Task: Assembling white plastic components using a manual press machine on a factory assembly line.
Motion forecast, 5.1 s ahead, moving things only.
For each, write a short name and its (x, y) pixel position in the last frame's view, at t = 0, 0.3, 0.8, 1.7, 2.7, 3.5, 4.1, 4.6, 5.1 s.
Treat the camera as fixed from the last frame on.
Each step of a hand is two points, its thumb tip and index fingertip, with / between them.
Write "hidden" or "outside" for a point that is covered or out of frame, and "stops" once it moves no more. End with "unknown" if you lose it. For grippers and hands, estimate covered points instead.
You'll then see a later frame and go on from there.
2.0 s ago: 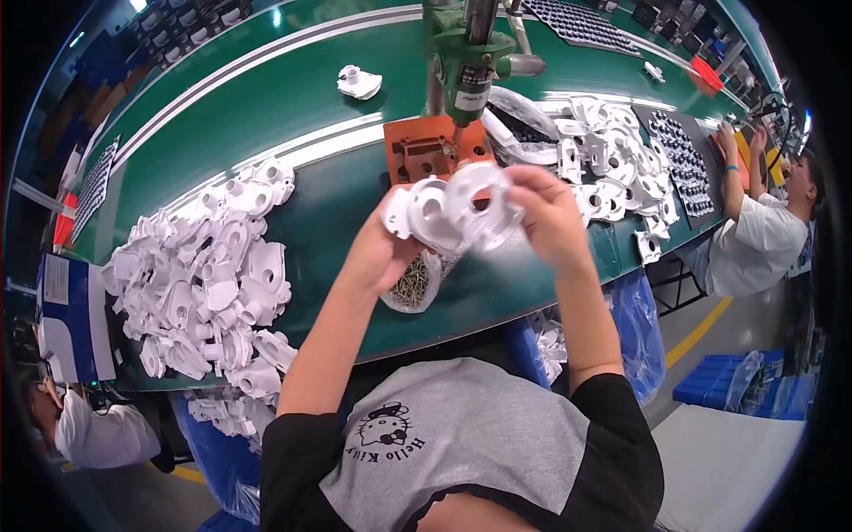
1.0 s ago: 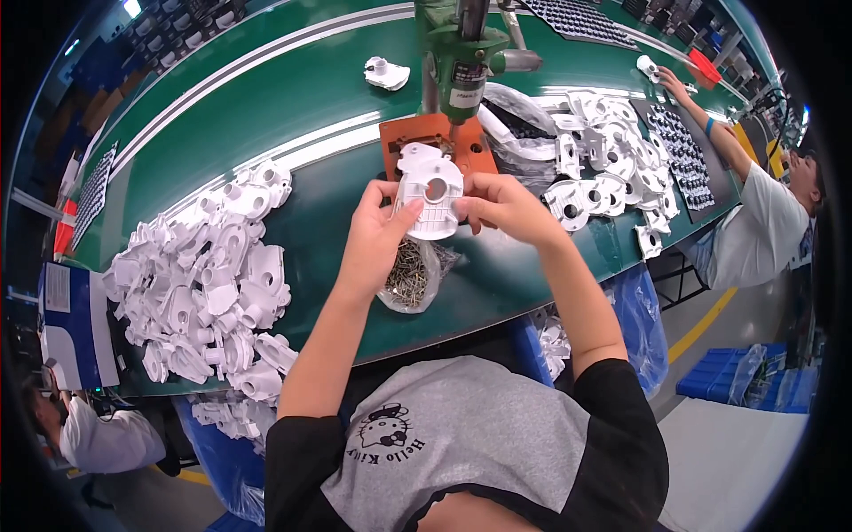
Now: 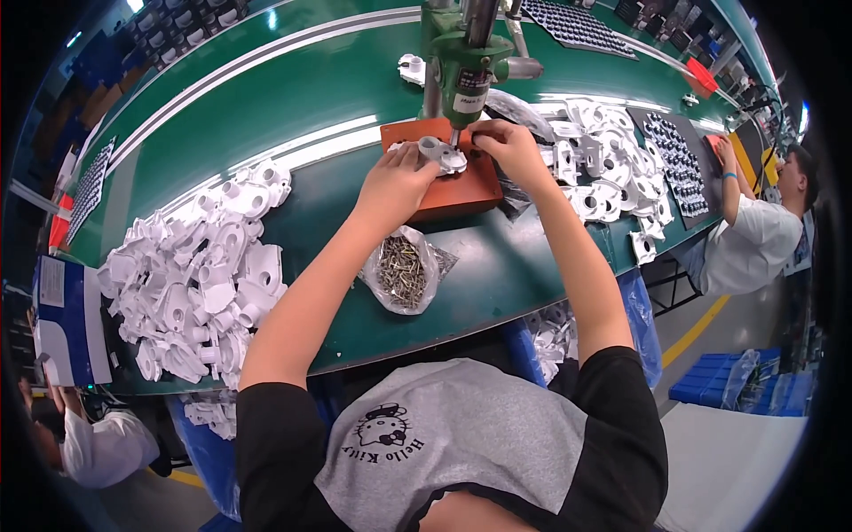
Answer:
white plastic housing with tube socket: (438, 156) (431, 157) (428, 159) (415, 177) (402, 175) (400, 173) (402, 171) (404, 170) (403, 162)
small black plastic cap: (471, 136) (460, 145) (460, 147) (452, 153) stops
left hand: (428, 174)/(422, 165) (425, 175)/(431, 166) (427, 180)/(432, 170) (446, 194)/(433, 166) (432, 182)/(426, 172) (432, 181)/(426, 173) unknown
right hand: (478, 139)/(473, 130) (461, 146)/(466, 142) (462, 143)/(464, 137) (459, 172)/(462, 162) (433, 229)/(425, 223) (473, 141)/(470, 132) (458, 145)/(459, 139) (461, 170)/(456, 147) (509, 131)/(502, 118)

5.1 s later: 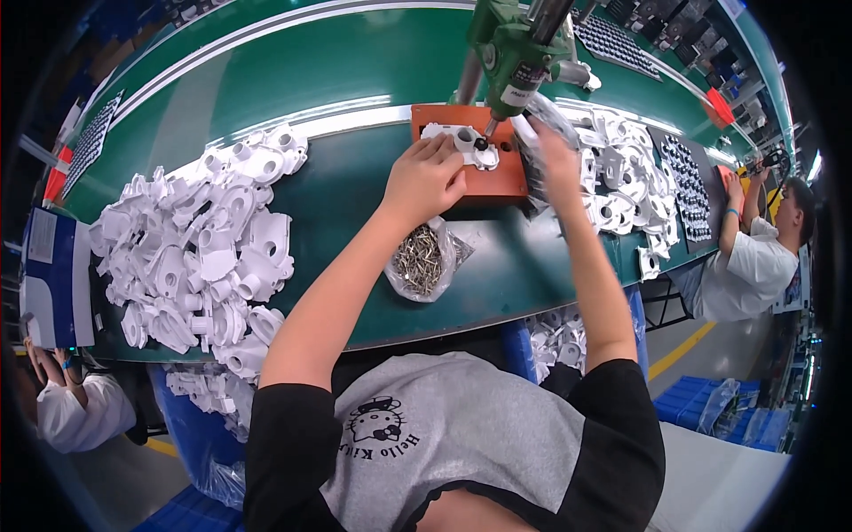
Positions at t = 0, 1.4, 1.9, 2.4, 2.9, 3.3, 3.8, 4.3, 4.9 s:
white plastic housing with tube socket: (465, 144) (486, 139) (356, 68) (454, 32) stops
white plastic housing with tube socket: hidden hidden hidden (247, 148) (463, 199) (467, 203) (474, 233) (500, 178) (471, 145)
white plastic plate with round hole: (582, 219) (582, 219) (581, 214) (605, 212) (479, 219) (488, 212) hidden hidden hidden
left hand: (457, 170)/(452, 161) (465, 155)/(453, 118) (389, 89)/(363, 70) (253, 157)/(254, 150) (467, 241)/(486, 225) (459, 229)/(475, 207) (470, 266)/(489, 223) (476, 204)/(488, 186) (463, 161)/(459, 151)
right hand: (543, 132)/(535, 117) (576, 18)/(572, 6) (559, 236)/(578, 213) (595, 212)/(596, 214) (488, 194)/(473, 190) (494, 198)/(461, 198) (497, 205)/(455, 211) (532, 155)/(526, 166) (531, 127)/(533, 125)

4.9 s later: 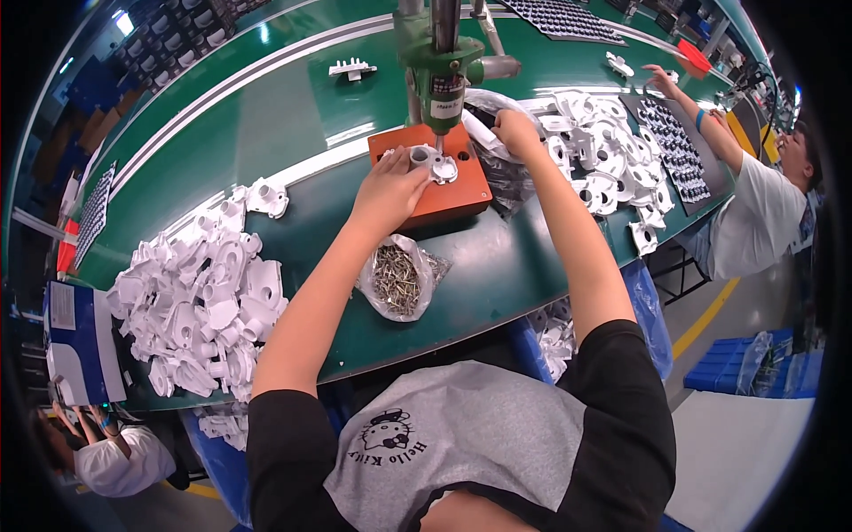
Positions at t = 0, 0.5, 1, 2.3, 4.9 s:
metal press lever: (490, 33) (490, 33) (490, 33) hidden (607, 78)
left hand: (424, 180)/(419, 171) (432, 189)/(425, 172) (429, 187)/(425, 169) (422, 183)/(426, 167) (440, 195)/(417, 151)
right hand: (496, 127)/(498, 125) (498, 121)/(489, 110) (445, 173)/(444, 163) (444, 188)/(445, 186) (665, 65)/(675, 68)

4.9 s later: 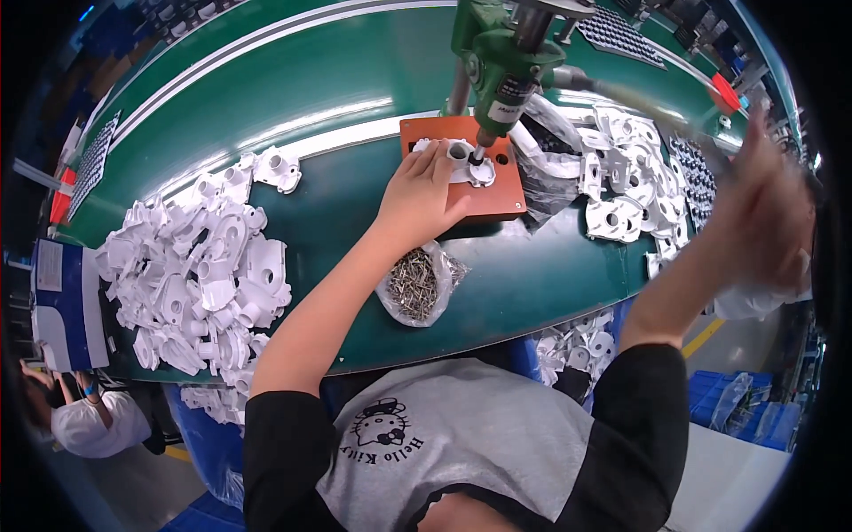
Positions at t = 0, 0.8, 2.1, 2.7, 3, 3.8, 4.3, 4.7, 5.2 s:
white plastic housing with tube socket: (461, 160) (453, 162) (379, 53) (379, 53) (379, 53) (379, 53) (379, 53) (379, 53) hidden
white plastic housing with tube socket: (277, 169) (277, 169) (468, 229) (450, 236) (468, 251) (459, 170) (449, 161) stops
white plastic plate with round hole: (608, 219) (608, 219) (510, 215) (474, 232) hidden hidden hidden hidden hidden
metal press lever: (659, 113) (563, 29) (543, 39) stops
left hand: (457, 196)/(438, 146) (443, 168)/(425, 141) (458, 259)/(448, 227) (457, 266)/(441, 245) (459, 297)/(455, 266) (435, 193)/(437, 183) (424, 181)/(427, 170) (424, 179)/(426, 171) (454, 210)/(440, 173)
right hand: (713, 111)/(720, 115) (559, 21)/(550, 12) (508, 215)/(521, 208) (479, 220)/(474, 218) (485, 209)/(471, 216) (495, 134)/(492, 136) (507, 126)/(508, 124) stops

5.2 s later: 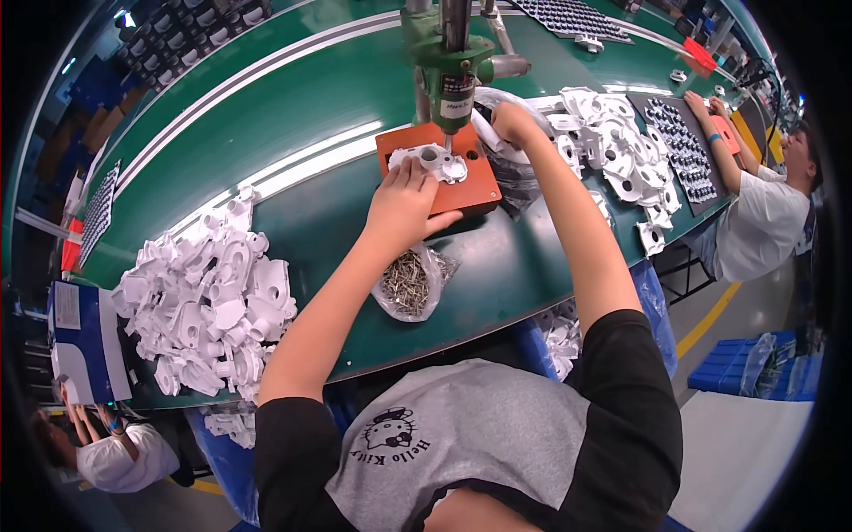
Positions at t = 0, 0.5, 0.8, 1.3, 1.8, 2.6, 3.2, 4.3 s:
small black plastic cap: hidden hidden (467, 129) (449, 152) stops
left hand: (446, 208)/(428, 174) (443, 216)/(427, 171) (445, 213)/(426, 173) (445, 214)/(428, 171) (444, 212)/(429, 171) (433, 191)/(424, 177) stops
right hand: (497, 123)/(494, 124) (502, 116)/(506, 113) (476, 135)/(475, 123) (455, 153)/(457, 145) (454, 160)/(455, 153) (419, 281)/(420, 275) (421, 262)/(420, 255) (450, 146)/(455, 142)

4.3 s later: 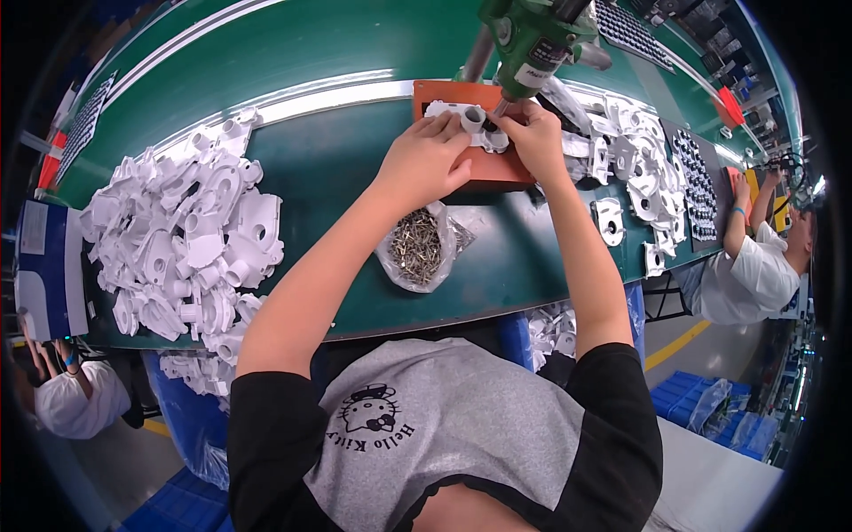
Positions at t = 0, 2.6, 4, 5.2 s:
white plastic housing with tube socket: (471, 125) (482, 125) (368, 28) (368, 28)
white plastic housing with tube socket: hidden hidden (313, 271) (426, 210)
white plastic plate with round hole: (608, 221) (608, 221) (596, 215) (443, 208)
left hand: (465, 159)/(459, 138) (477, 133)/(472, 94) (314, 256)/(286, 221) (448, 250)/(422, 221)
right hand: (493, 115)/(498, 112) (614, 4)/outside (586, 218)/(608, 211) (448, 192)/(438, 160)

